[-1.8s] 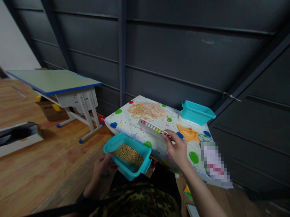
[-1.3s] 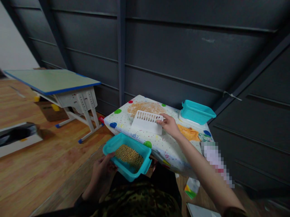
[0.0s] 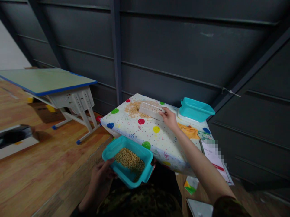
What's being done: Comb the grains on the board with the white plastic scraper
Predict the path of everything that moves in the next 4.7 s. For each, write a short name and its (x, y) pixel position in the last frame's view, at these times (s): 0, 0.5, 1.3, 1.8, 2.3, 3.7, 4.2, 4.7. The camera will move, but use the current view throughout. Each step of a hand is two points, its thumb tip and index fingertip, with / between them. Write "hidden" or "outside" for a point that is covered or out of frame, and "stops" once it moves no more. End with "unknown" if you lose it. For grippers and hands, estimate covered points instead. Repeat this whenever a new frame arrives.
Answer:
white slotted plastic scraper: (151, 110) (147, 116) (146, 118) (146, 122) (158, 126) (164, 134) (161, 137) (163, 140)
teal plastic tub of soybeans: (128, 161) (130, 161) (130, 161) (129, 160) (129, 160) (131, 161) (133, 162) (135, 162)
left hand: (118, 156)/(111, 169) (120, 156)/(115, 165) (120, 156)/(116, 163) (117, 155)/(114, 162) (119, 155)/(115, 165) (119, 157)/(115, 164) unknown
right hand: (160, 112)/(159, 110) (157, 118)/(154, 117) (158, 122)/(154, 119) (159, 126)/(155, 124) (172, 131)/(169, 129) (176, 140)/(174, 137) (172, 143)/(169, 139) (174, 145)/(172, 140)

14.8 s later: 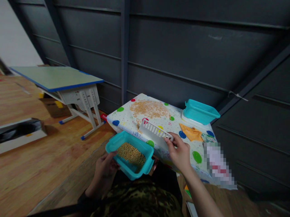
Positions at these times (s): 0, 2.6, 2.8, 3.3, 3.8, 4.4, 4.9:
white slotted plastic scraper: (155, 132) (148, 123) (148, 125) (143, 129) (149, 114) (147, 116) (149, 117)
right hand: (166, 137)/(165, 135) (159, 128)/(157, 124) (158, 128)/(157, 125) (155, 135)/(152, 132) (158, 118)/(157, 114) (156, 119)/(154, 115) (158, 119)/(157, 115)

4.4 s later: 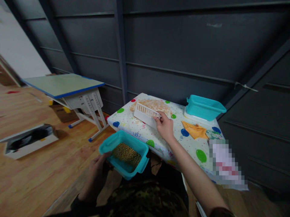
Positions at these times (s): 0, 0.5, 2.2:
white slotted plastic scraper: (146, 115) (148, 116) (143, 121)

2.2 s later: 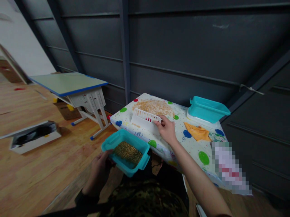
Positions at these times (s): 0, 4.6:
white slotted plastic scraper: (145, 121) (174, 105)
teal plastic tub of soybeans: (126, 153) (143, 166)
left hand: (115, 148)/(110, 158) (134, 156)/(136, 154)
right hand: (155, 121)/(154, 118) (176, 107)/(173, 108)

